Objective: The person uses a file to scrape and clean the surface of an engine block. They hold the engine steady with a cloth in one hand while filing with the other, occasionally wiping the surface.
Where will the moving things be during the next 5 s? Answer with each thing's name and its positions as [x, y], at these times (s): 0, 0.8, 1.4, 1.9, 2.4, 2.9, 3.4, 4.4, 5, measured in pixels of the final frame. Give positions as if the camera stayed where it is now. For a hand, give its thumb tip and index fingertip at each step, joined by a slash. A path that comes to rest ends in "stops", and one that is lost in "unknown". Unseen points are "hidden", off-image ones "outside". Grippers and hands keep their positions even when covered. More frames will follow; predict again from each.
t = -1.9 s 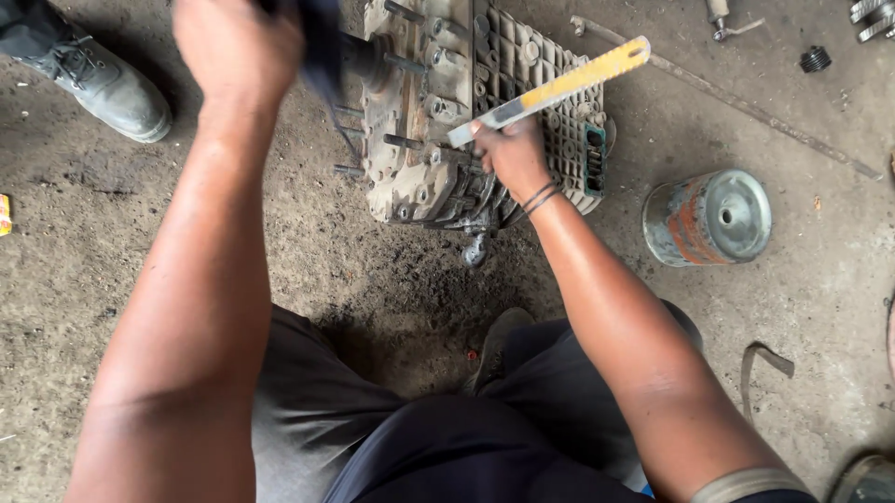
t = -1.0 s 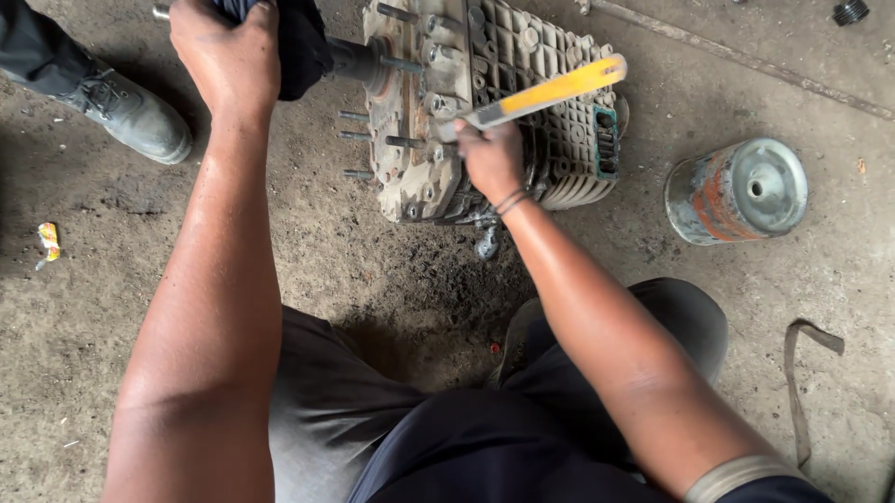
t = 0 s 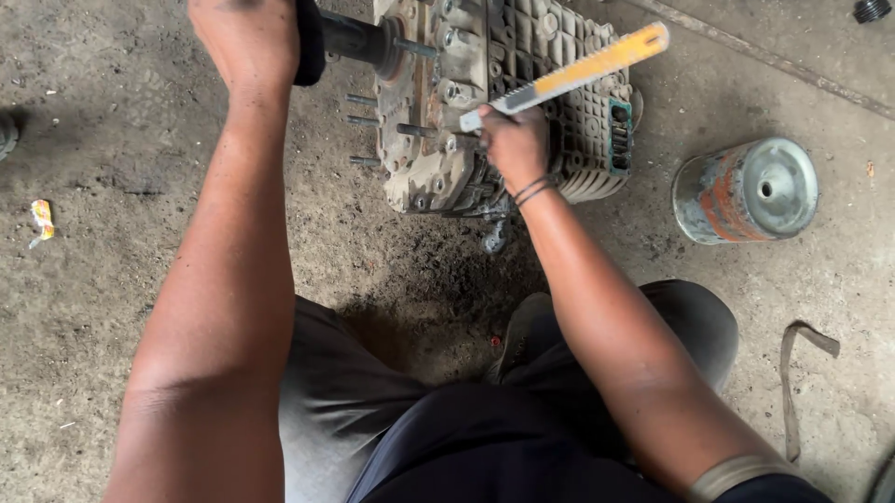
yellow and silver hacksaw blade: [562, 81] [599, 62] [590, 78] [558, 95] [567, 88] [567, 100] [526, 100] [562, 100] [565, 91]
dark blue cloth rag: [308, 42] [394, 39] [346, 92] [376, 138] [383, 134] [387, 132] stops
left hand: outside [379, 66]/[379, 31] [335, 92]/[339, 64] [383, 147]/[378, 118] [389, 144]/[378, 119] [392, 138]/[382, 119] [387, 136]/[384, 123] stops
right hand: [486, 112]/[483, 121] [503, 124]/[510, 124] [537, 85]/[530, 79] [517, 102]/[512, 90] [524, 94]/[518, 105] [527, 96]/[516, 105] [486, 109]/[483, 115] [503, 101]/[496, 109] [506, 98]/[500, 108]

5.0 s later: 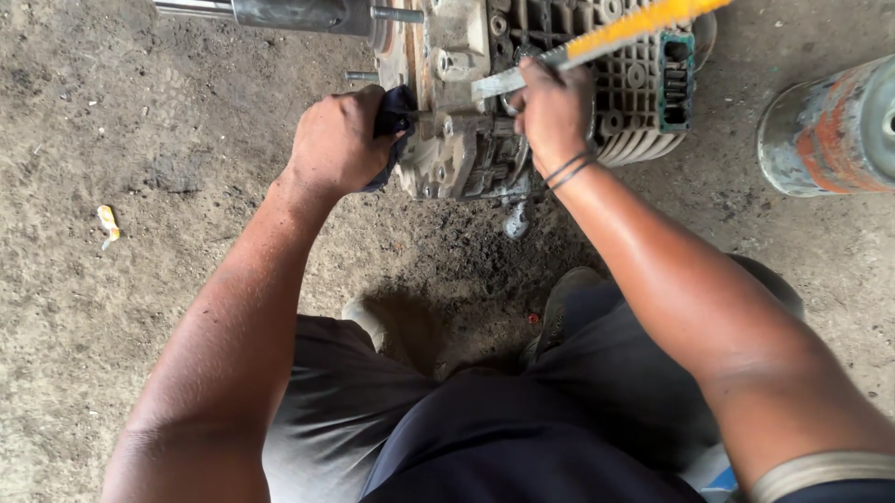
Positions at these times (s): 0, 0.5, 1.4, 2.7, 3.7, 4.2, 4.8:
yellow and silver hacksaw blade: [594, 42] [572, 49] [603, 21] [529, 9] [595, 33] [596, 45] [568, 60]
right hand: [521, 62]/[515, 75] [516, 65]/[512, 72] [517, 54]/[511, 75] [492, 73]/[508, 99] [496, 74]/[492, 75] [498, 79]/[495, 82] [492, 84]/[486, 87]

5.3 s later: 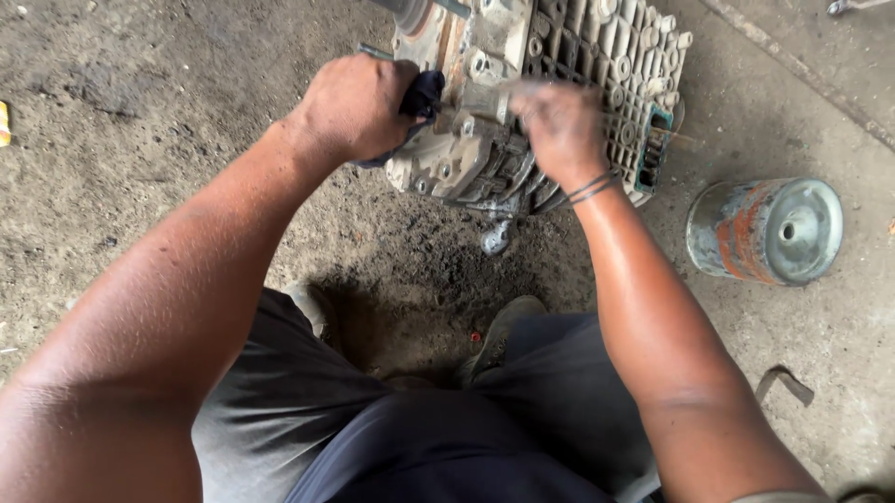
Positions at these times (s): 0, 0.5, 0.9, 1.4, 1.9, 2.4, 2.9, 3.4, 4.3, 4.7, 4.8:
yellow and silver hacksaw blade: [601, 112] [619, 77] [594, 59] [588, 66] [619, 76] [591, 87] [578, 62] [581, 68] [579, 75] [567, 96] [613, 77]
right hand: [518, 90]/[507, 93] [518, 99]/[510, 98] [507, 101]/[501, 112] [492, 95]/[484, 100] [513, 107]/[514, 102] [516, 102]/[520, 103] [528, 91]/[529, 103] [521, 87]/[517, 104] [496, 93]/[494, 102] [480, 106]/[481, 120] [498, 99]/[498, 115]

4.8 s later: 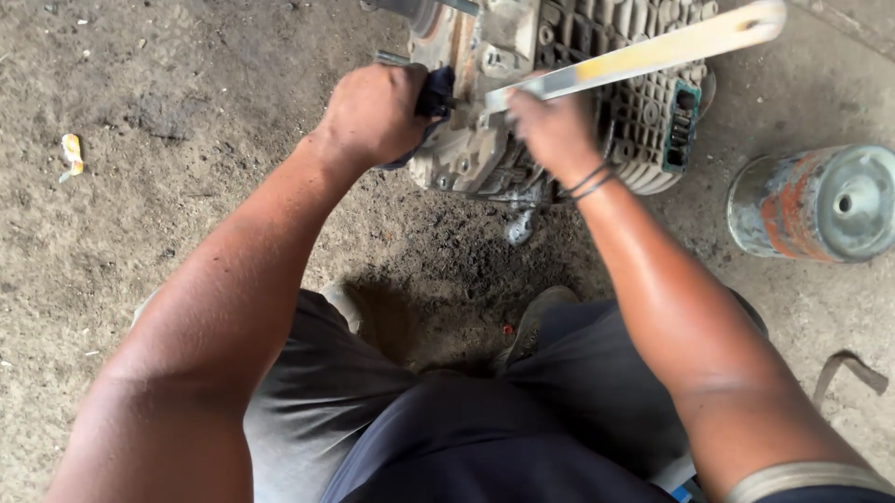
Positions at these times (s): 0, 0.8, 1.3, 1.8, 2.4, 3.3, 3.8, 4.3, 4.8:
yellow and silver hacksaw blade: [626, 61] [618, 41] [603, 73] [615, 36] [623, 43] [643, 46] [629, 46] [627, 78] [640, 70]
dark blue cloth rag: [434, 98] [309, 110] [292, 134] stops
left hand: [420, 106]/[411, 103] [316, 141]/[287, 101] [445, 97]/[430, 100] [446, 100]/[419, 104] stops
right hand: [511, 93]/[512, 109] [539, 83]/[545, 99] [515, 86]/[515, 100] [528, 82]/[532, 103] [522, 85]/[532, 106] [525, 85]/[524, 100] [529, 85]/[535, 103] [537, 84]/[548, 101] [528, 95]/[550, 117]

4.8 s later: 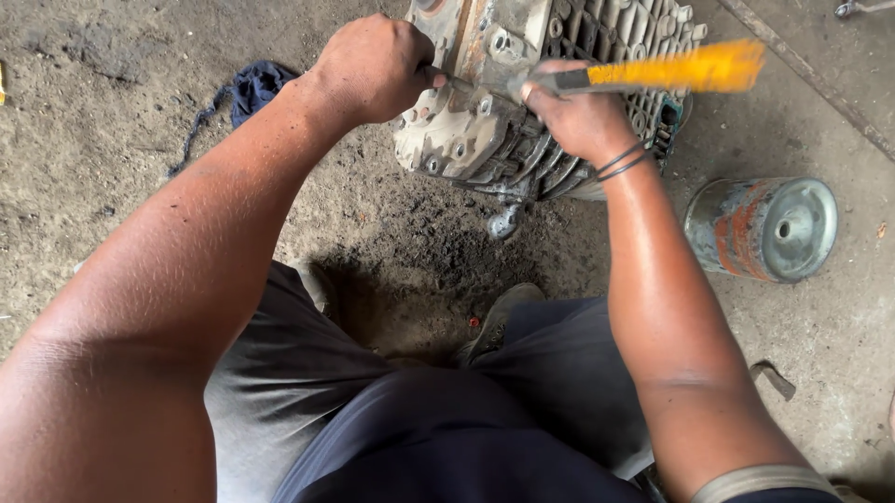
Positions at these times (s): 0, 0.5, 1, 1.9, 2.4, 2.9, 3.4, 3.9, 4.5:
yellow and silver hacksaw blade: [636, 75] [652, 48] [630, 39] [541, 28] [522, 34] [516, 68] [497, 68] [559, 99] [597, 83]
left hand: [444, 77]/[411, 80] [443, 77]/[410, 79] [444, 76]/[412, 77] [489, 47]/[480, 5] [498, 70]/[484, 60] [497, 84]/[495, 79] [505, 56]/[499, 55] [503, 103]/[502, 86] [438, 72]/[461, 76]
right hand: [524, 85]/[543, 111] [541, 91]/[547, 107] [540, 77]/[551, 72] [491, 80]/[490, 79] [487, 84]/[494, 82] [498, 87]/[493, 84] [484, 90]/[488, 89] [495, 95]/[503, 97] [492, 106]/[500, 105]

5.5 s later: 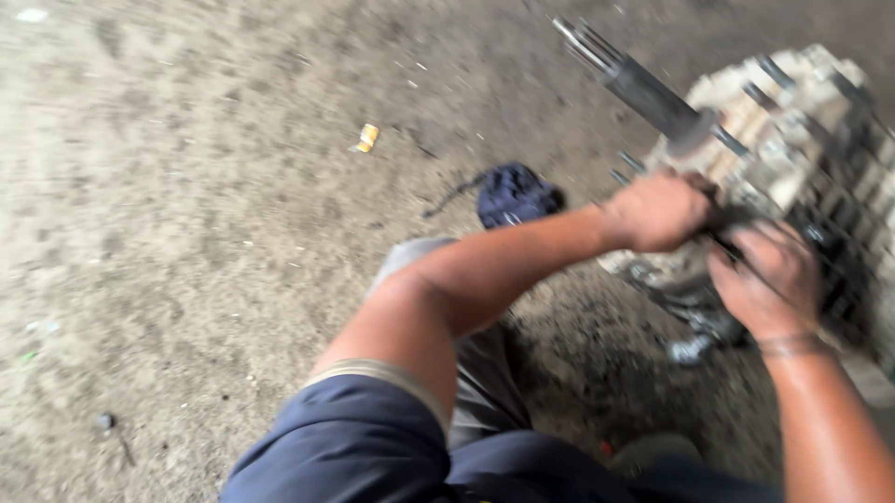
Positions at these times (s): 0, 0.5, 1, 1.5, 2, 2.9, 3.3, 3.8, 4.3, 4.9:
yellow and silver hacksaw blade: [790, 291] [796, 274] [781, 249] [760, 229] [794, 263] [768, 282] [798, 270] [794, 280] [795, 270] [783, 275]
left hand: [698, 229]/[700, 218] [696, 246]/[691, 233] [706, 245]/[715, 225] [684, 235]/[697, 215] [683, 227]/[690, 227] [655, 226]/[688, 238] [666, 233]/[693, 237] [676, 240]/[701, 234] [667, 238]/[691, 237] [668, 240]/[683, 240]
right hand: [714, 242]/[729, 243] [718, 248]/[727, 243] [726, 241]/[731, 247] [714, 222]/[721, 226] [718, 239]/[723, 242] [702, 251]/[703, 254] [705, 251]/[706, 251] [707, 250]/[709, 248] [706, 251]/[708, 251] [700, 254]/[701, 263]

